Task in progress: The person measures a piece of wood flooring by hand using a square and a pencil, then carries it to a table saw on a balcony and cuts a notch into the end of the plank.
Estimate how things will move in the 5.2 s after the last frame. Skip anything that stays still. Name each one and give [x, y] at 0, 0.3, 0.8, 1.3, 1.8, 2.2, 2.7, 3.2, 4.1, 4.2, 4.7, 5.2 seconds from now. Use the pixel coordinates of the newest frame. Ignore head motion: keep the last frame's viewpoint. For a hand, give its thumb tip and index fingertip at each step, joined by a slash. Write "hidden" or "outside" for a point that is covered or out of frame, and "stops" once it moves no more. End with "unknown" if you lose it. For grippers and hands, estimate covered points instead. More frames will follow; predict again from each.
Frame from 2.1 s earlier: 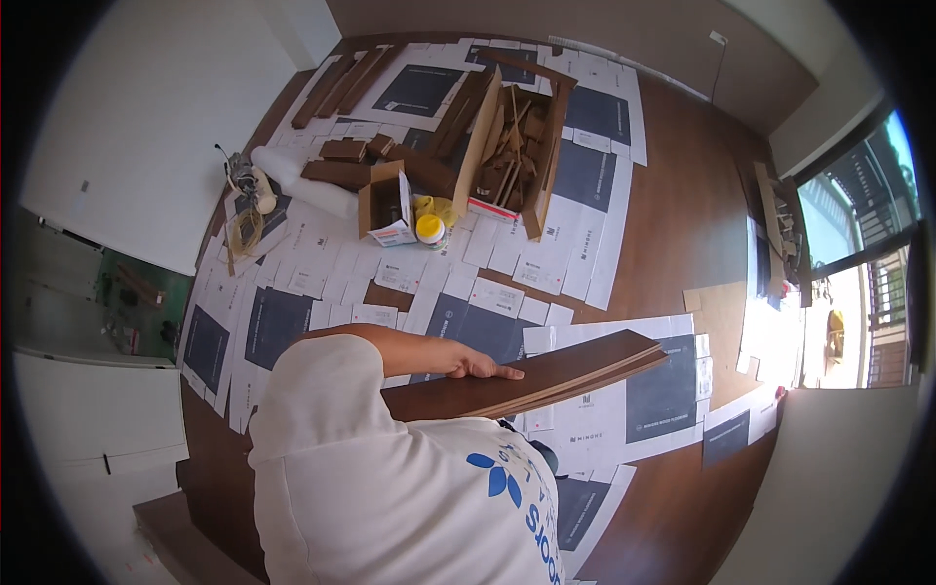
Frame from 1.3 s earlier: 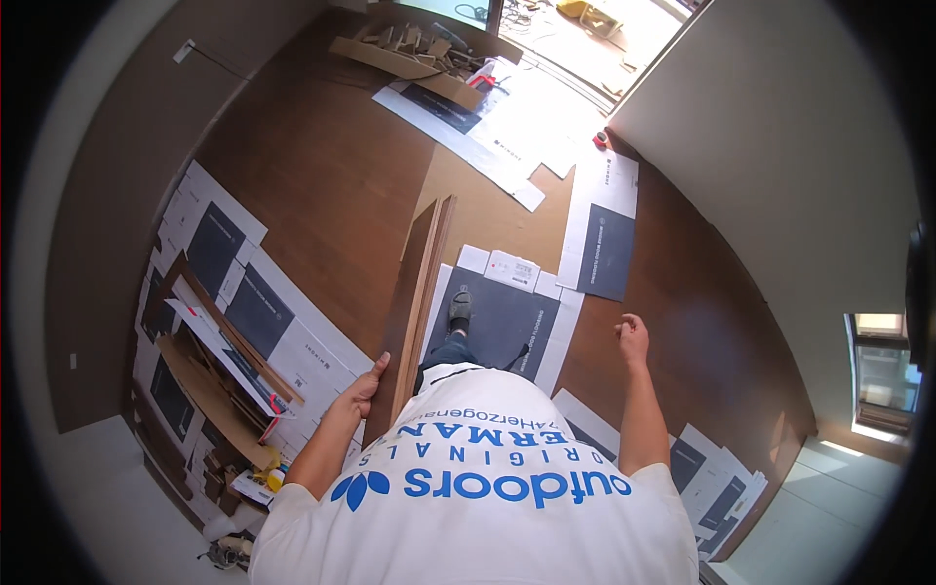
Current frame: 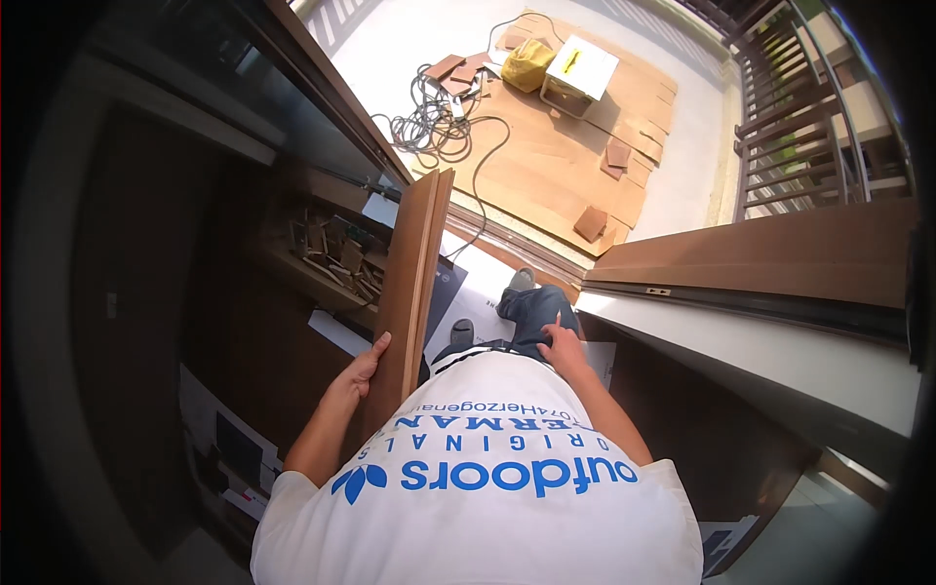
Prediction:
brown wood flooring plank: [395, 322] [432, 205] [476, 82] [485, 36] [475, 69] [478, 94] [484, 96] [494, 97] [482, 42] [482, 25] outside [571, 23]
brown wood flooring plank: [418, 322] [482, 147] [504, 14] outside [507, 28] [504, 62] [505, 69] [517, 65] stops
red pencil: [557, 322] [575, 224] [619, 158] [643, 108] [657, 76] [635, 55] hidden hidden [622, 74] [623, 75] [625, 84] [636, 89]
left hand: [389, 333]/[403, 349] [423, 217]/[431, 241] [474, 67]/[483, 91] [485, 30]/[478, 51] [477, 64]/[468, 75] [478, 91]/[472, 98] [488, 95]/[473, 98] [507, 104]/[488, 89] [489, 46]/[475, 30] [489, 25]/[475, 9] outside [548, 9]/[555, 9]
right hand: [540, 346]/[545, 332] [571, 245]/[569, 237] [611, 163]/[608, 163] [630, 145]/[627, 147] [646, 77]/[649, 80] [623, 54]/[630, 57] [634, 58]/[636, 68] [635, 50]/[638, 52] [610, 74]/[619, 68] [610, 74]/[619, 69] [608, 82]/[626, 76] [639, 81]/[648, 82]

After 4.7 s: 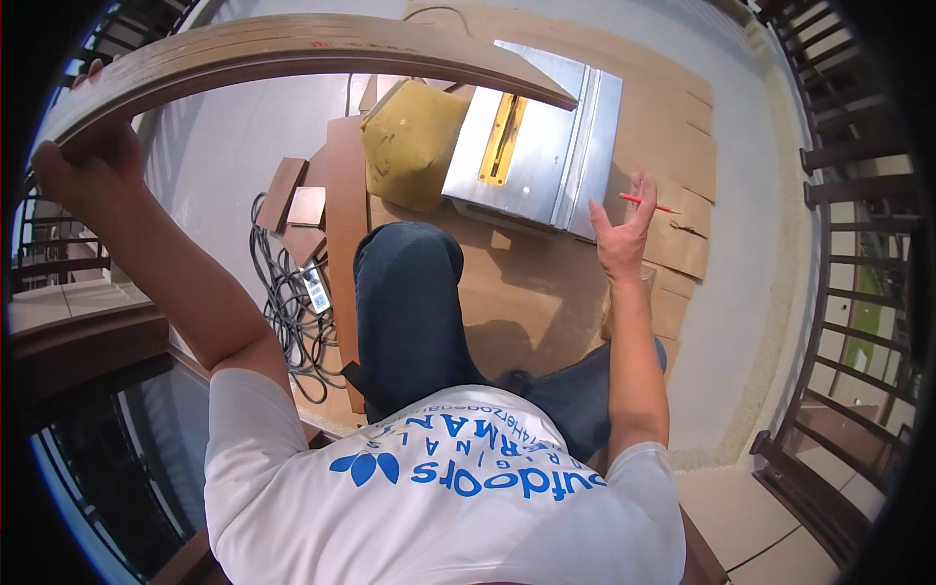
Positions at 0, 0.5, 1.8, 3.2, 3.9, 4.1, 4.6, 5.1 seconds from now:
brown wood flooring plank: [154, 76] [439, 34] [476, 71] [471, 77] [468, 86] [466, 89] [463, 98] [461, 104]
red pencil: [646, 202] [671, 199] [624, 157] hidden hidden hidden hidden hidden
right hand: [594, 204]/[647, 173] [680, 173]/[699, 164] [634, 131]/[635, 135] [636, 140]/[638, 143] [633, 152]/[635, 155] [634, 156]/[636, 159] [632, 166]/[633, 168] [630, 174]/[631, 174]

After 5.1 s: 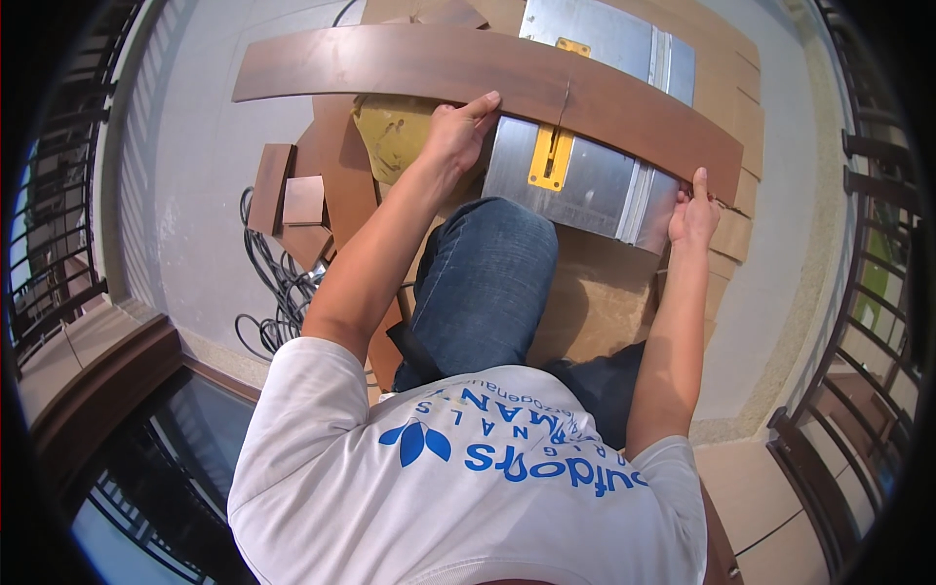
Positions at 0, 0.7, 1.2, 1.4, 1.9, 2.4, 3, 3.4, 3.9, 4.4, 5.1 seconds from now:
brown wood flooring plank: [497, 70] [495, 85] [493, 92] [492, 94] [492, 99] [429, 101] [252, 188] [240, 266] [259, 271] stops
brown wood flooring plank: [350, 197] [350, 197] [350, 197] [350, 197] [350, 197] [350, 197] [350, 197] [350, 197] [350, 197] [313, 278] [319, 37]
short brown plank offcut: hidden hidden hidden hidden hidden [656, 158] [619, 201] [726, 240] [699, 270] [673, 297] [673, 297]
left hand: [494, 94]/[492, 92] [490, 108]/[487, 105] [487, 117]/[484, 113] [488, 122]/[482, 115] [485, 124]/[482, 120] [488, 138]/[481, 129] [318, 187]/[315, 177] [259, 291]/[265, 284] [336, 285]/[330, 282] [351, 261]/[350, 267] unknown
right hand: [700, 170]/[700, 168] [698, 182]/[698, 180] [695, 191]/[695, 187] [694, 193]/[694, 189] [693, 196]/[694, 193] [696, 202]/[696, 199] [720, 221]/[703, 210] [763, 282]/[756, 265] [679, 366]/[673, 365] [683, 357]/[679, 355] [724, 286]/[749, 269]

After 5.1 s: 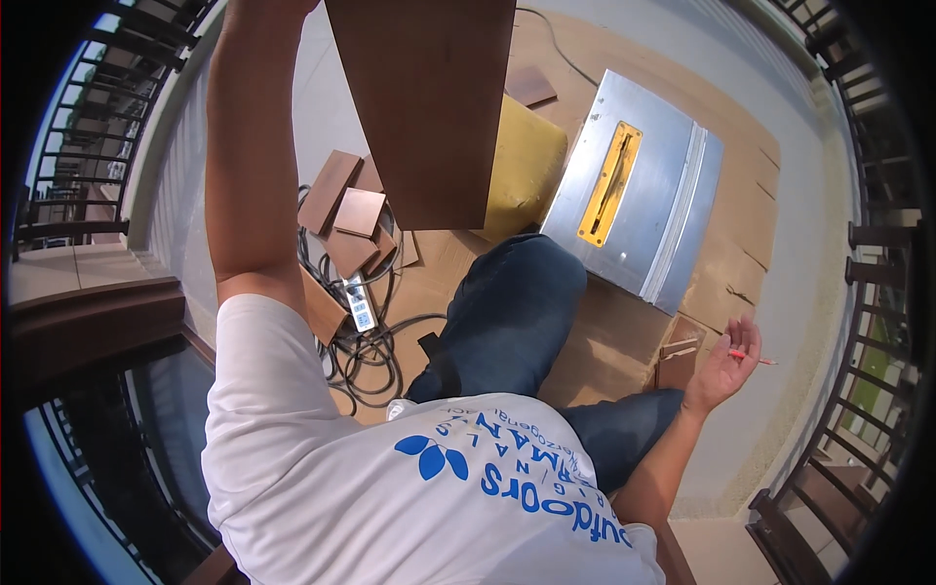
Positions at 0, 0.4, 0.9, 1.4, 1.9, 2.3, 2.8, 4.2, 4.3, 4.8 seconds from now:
brown wood flooring plank: [424, 66] [553, 70] [590, 83] [589, 99] [570, 93] [570, 100] [568, 104] [575, 114] stops
red pencil: [749, 357] [719, 338] hidden hidden hidden hidden hidden hidden hidden hidden
right hand: [728, 337]/[750, 324] [704, 325]/[714, 305] [776, 236]/[769, 232] [722, 195]/[727, 201] [718, 201]/[722, 206] [720, 202]/[724, 208] [718, 202]/[724, 207] [716, 215]/[725, 223] [715, 216]/[723, 222] [713, 224]/[719, 227]

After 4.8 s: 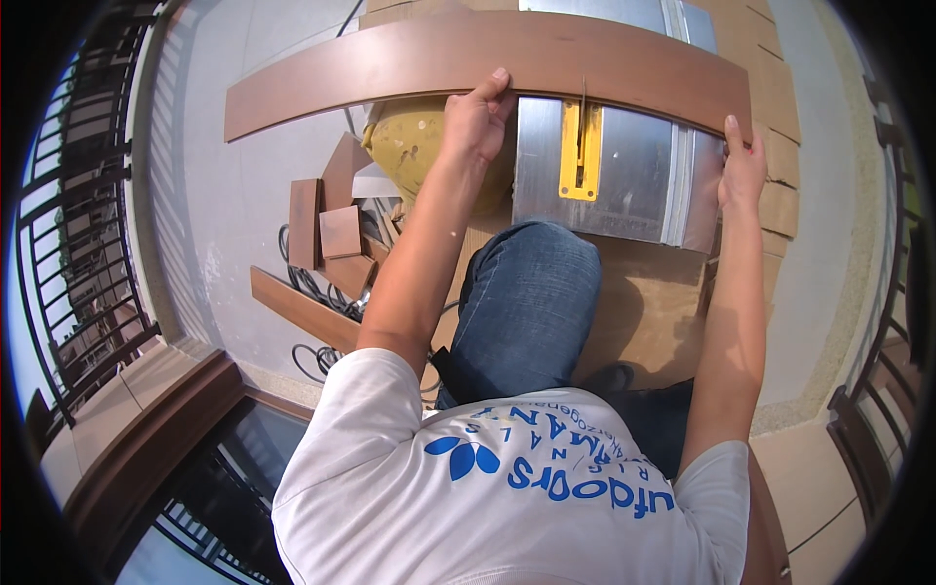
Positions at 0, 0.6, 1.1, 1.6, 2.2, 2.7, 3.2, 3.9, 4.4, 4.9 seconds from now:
brown wood flooring plank: [497, 51] [496, 57] [487, 5] [478, 23] [485, 26] [482, 21] [481, 32] [482, 39] [484, 37] [490, 41]
left hand: [499, 73]/[499, 69] [498, 80]/[498, 74] [496, 24]/[493, 22] [499, 42]/[499, 41] [499, 39]/[498, 38] [496, 36]/[496, 34] [499, 45]/[497, 42] [499, 56]/[497, 53] [496, 58]/[496, 55] [495, 64]/[497, 61]
right hand: [728, 119]/[736, 117] [728, 125]/[736, 123] [718, 69]/[726, 74] [712, 78]/[725, 88] [715, 87]/[727, 94] [712, 85]/[727, 94] [715, 92]/[729, 100] [716, 103]/[729, 107] stops

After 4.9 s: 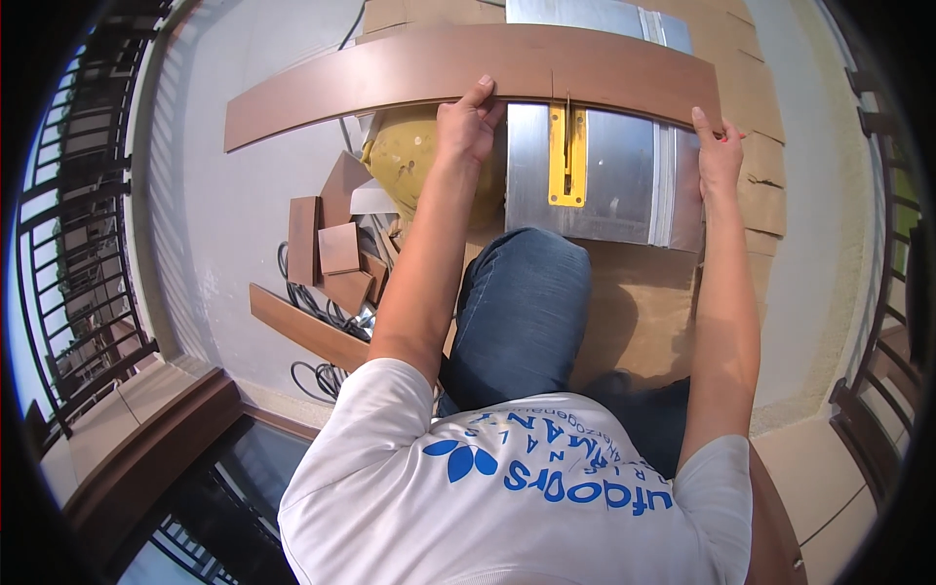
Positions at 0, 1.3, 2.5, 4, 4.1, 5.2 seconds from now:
brown wood flooring plank: [480, 60] [484, 73] [474, 41] [483, 68] [483, 68] [479, 38]
left hand: [486, 81]/[487, 79] [485, 95]/[485, 91] [498, 57]/[497, 57] [503, 91]/[499, 89] [503, 91]/[500, 89] [502, 53]/[502, 55]
right hand: [696, 109]/[707, 115] [697, 125]/[708, 126] [700, 90]/[716, 98] [706, 124]/[718, 124] [707, 125]/[718, 124] [703, 91]/[715, 98]

